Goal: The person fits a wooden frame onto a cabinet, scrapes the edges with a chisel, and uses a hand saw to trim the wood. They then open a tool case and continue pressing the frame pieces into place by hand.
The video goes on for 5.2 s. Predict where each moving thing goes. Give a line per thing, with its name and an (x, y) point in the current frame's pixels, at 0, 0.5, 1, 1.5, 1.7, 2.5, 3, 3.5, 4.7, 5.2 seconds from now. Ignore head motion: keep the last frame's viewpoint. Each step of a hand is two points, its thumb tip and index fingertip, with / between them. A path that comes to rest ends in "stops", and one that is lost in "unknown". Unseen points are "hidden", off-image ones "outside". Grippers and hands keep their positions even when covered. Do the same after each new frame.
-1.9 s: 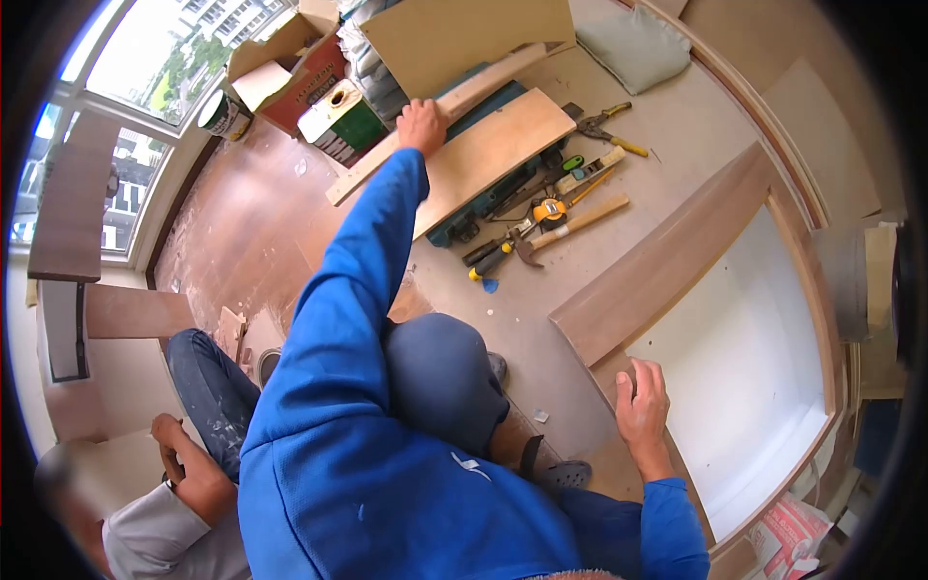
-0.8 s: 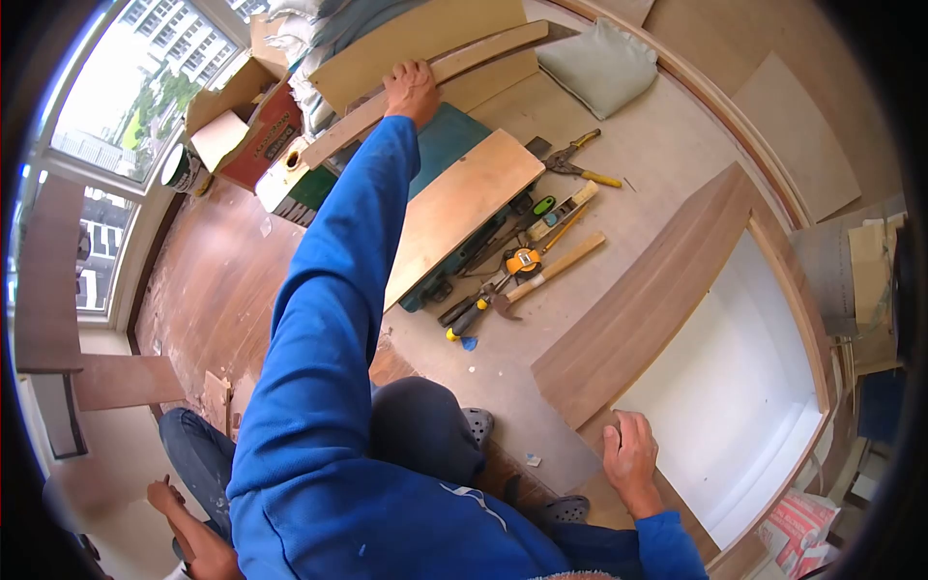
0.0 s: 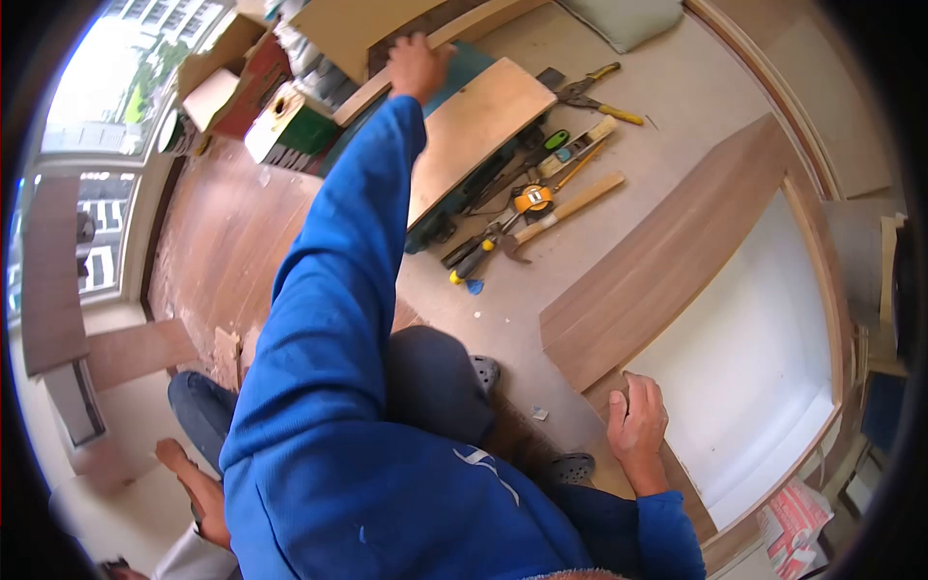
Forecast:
light plywood board: (471, 130) (447, 133) (380, 22) (379, 30) (379, 33) (378, 50) stops
teal tool case: (464, 181) (464, 181) (464, 181) (464, 181) (464, 181) (433, 141) (416, 141) (414, 141) (427, 136) (427, 136)
left hand: (456, 59)/(427, 47) (447, 186)/(418, 143) (384, 16)/(369, 4) (385, 52)/(374, 20) (446, 142)/(432, 101) (356, 197)/(344, 161) (306, 172)/(290, 143) (302, 165)/(273, 141) (355, 159)/(365, 157) (413, 167)/(397, 126)

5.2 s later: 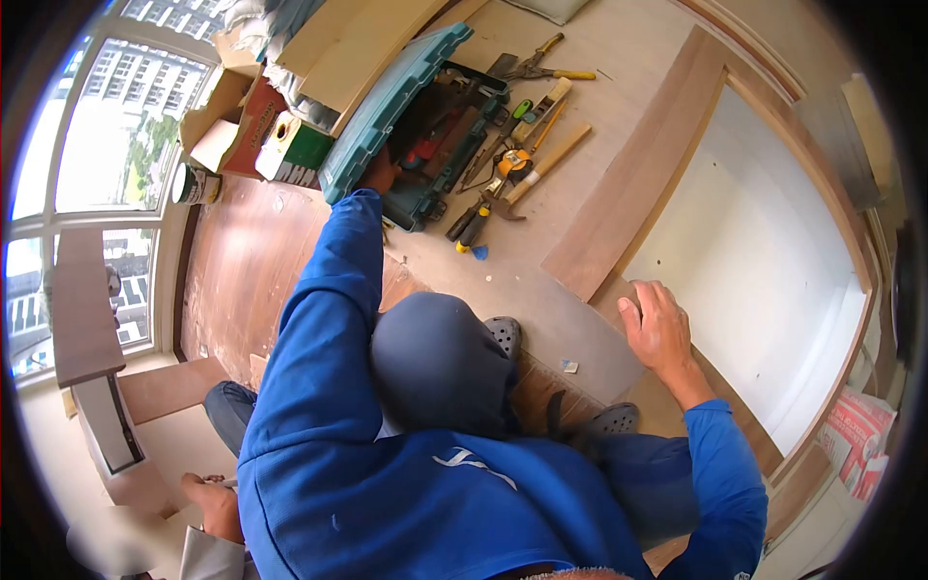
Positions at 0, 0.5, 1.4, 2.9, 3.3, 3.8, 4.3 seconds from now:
tapered hand saw blade: (415, 123) (474, 106) (683, 235) (738, 317) (725, 352) (764, 308) (734, 306)
left hand: (404, 160)/(384, 129) (426, 163)/(423, 178) (651, 249)/(664, 278) (596, 303)/(583, 292) (587, 311)/(587, 300) (617, 325)/(590, 300) (596, 306)/(568, 287)
right hand: (625, 299)/(636, 284) (629, 298)/(641, 285) (757, 225)/(728, 169) (713, 334)/(729, 313) (676, 359)/(688, 346) (747, 329)/(752, 312) (698, 316)/(711, 300)

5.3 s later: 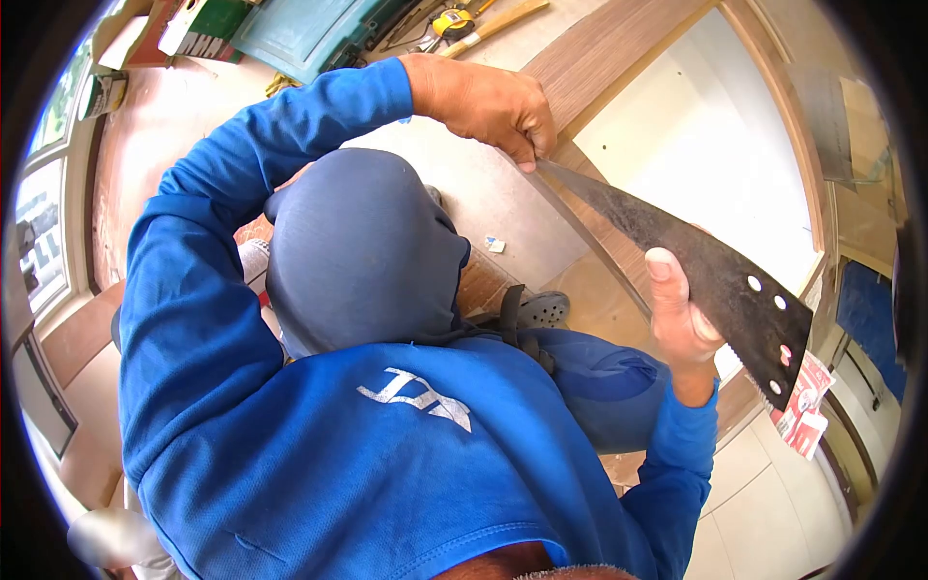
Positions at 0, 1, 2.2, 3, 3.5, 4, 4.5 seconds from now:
teal tool case: (316, 32) (316, 32) (316, 32) (316, 32) (316, 32) (316, 32) outside
tapered hand saw blade: (696, 265) (758, 243) (754, 232) (753, 229) (768, 195) outside outside
left hand: (531, 165)/(527, 153) (507, 157)/(527, 150) (532, 128)/(541, 120) (525, 153)/(565, 143) (517, 134)/(542, 96) (356, 45)/(343, 3) outside
right hand: (648, 241)/(661, 227) (791, 265)/(803, 248) (759, 254)/(781, 236) (766, 248)/(781, 229) (830, 244)/(814, 217) outside outside

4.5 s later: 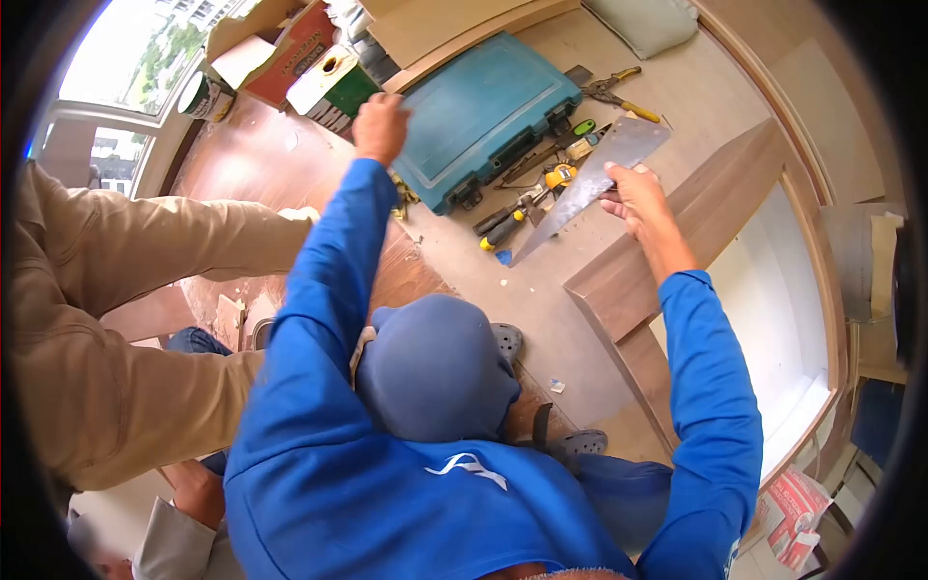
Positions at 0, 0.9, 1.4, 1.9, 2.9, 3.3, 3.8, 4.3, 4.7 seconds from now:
teal tool case: (481, 119) (471, 104) (488, 108) (556, 175) stops
tapered hand saw blade: (594, 177) (563, 163) hidden hidden hidden hidden hidden hidden hidden
white cabinet with wooden frame: (740, 297) (740, 297) (740, 297) (740, 297) (747, 384) (748, 389) (750, 396) (745, 371) (720, 366)
left hand: (418, 108)/(406, 97) (457, 128)/(448, 88) (481, 152)/(470, 110) (711, 178)/(715, 155) (644, 377)/(665, 361) (643, 367)/(659, 349) (654, 423)/(701, 410) stops
right hand: (606, 159)/(610, 164) (572, 139)/(583, 148) (579, 222)/(577, 219) (764, 520)/(761, 517) (717, 526)/(720, 514) (714, 535)/(714, 519) (702, 533)/(699, 514) (675, 455)/(680, 421) (674, 464)/(671, 435)

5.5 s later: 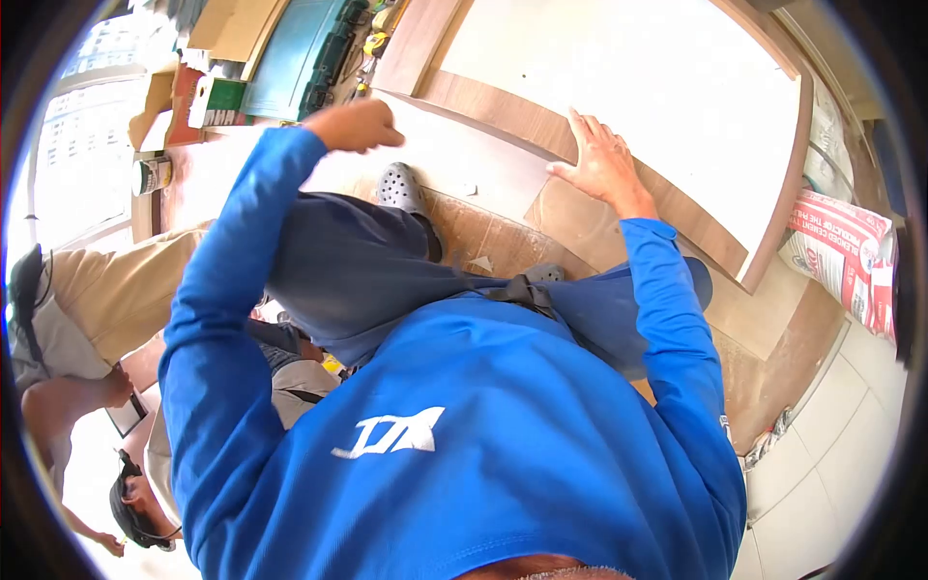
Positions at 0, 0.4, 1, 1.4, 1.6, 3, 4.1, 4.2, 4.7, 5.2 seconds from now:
left hand: (402, 134)/(384, 136) (495, 129)/(503, 137) (500, 129)/(506, 134) (504, 130)/(506, 134) (508, 131)/(508, 136) (483, 119)/(487, 127) (471, 116)/(483, 125) (471, 115)/(483, 124) (467, 114)/(481, 123) (445, 107)/(463, 119)
right hand: (555, 160)/(575, 110) (552, 151)/(576, 111) (531, 143)/(561, 106) (531, 143)/(558, 103) stops

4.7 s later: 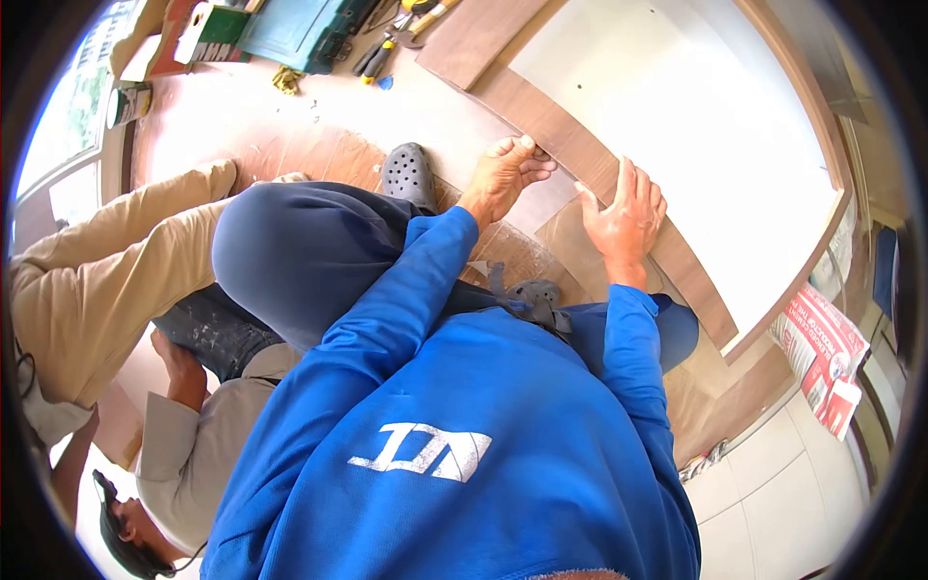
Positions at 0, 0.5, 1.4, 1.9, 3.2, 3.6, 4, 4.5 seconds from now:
left hand: (524, 131)/(535, 143) (499, 111)/(515, 131) (488, 108)/(513, 133) (509, 120)/(524, 137) (561, 163)/(584, 124) (565, 168)/(594, 130) (583, 184)/(612, 151) (589, 187)/(616, 156)
right hand: (582, 183)/(625, 154) (582, 183)/(625, 152) (581, 183)/(625, 153) (550, 151)/(595, 123) (605, 218)/(655, 179) (620, 218)/(657, 187) stops

